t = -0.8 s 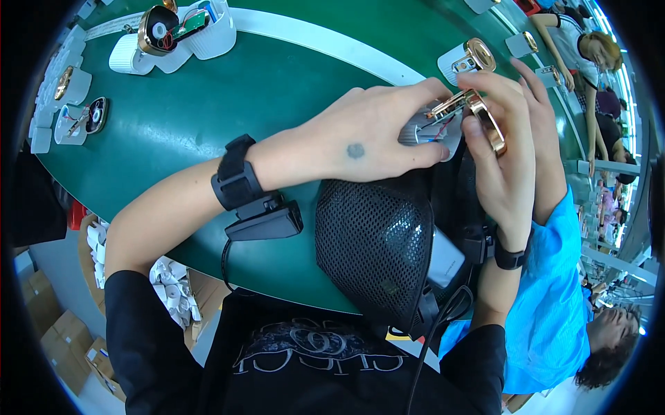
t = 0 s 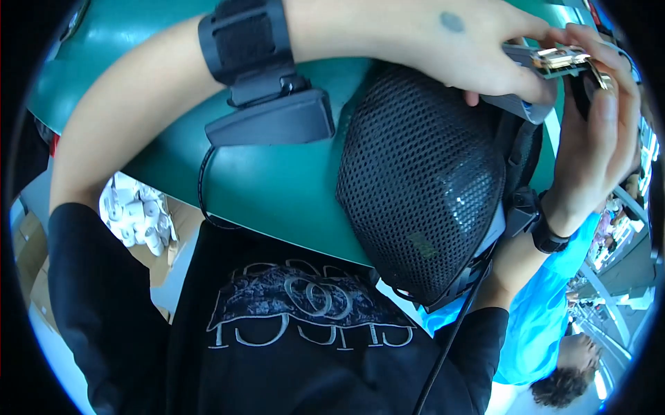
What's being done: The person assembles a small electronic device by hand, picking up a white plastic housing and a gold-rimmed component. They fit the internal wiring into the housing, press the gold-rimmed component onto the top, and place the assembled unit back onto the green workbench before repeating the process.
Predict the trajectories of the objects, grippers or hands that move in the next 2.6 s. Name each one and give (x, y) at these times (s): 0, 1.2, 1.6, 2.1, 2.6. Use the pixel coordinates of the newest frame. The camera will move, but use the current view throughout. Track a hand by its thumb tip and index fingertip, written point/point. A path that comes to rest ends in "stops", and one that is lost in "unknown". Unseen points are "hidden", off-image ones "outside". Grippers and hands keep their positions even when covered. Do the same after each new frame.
white ribbed plastic housing: (519, 91) (500, 98) (502, 99) (508, 103) (517, 108)
gold-rimmed top component: (584, 75) (566, 88) (566, 90) (547, 111) (540, 114)
left hand: (557, 90)/(552, 62) (538, 104)/(518, 76) (533, 111)/(509, 79) (522, 105)/(488, 82) (549, 98)/(533, 78)
right hand: (597, 103)/(578, 43) (588, 98)/(575, 52) (583, 97)/(570, 54) (522, 109)/(529, 61) (508, 95)/(528, 44)

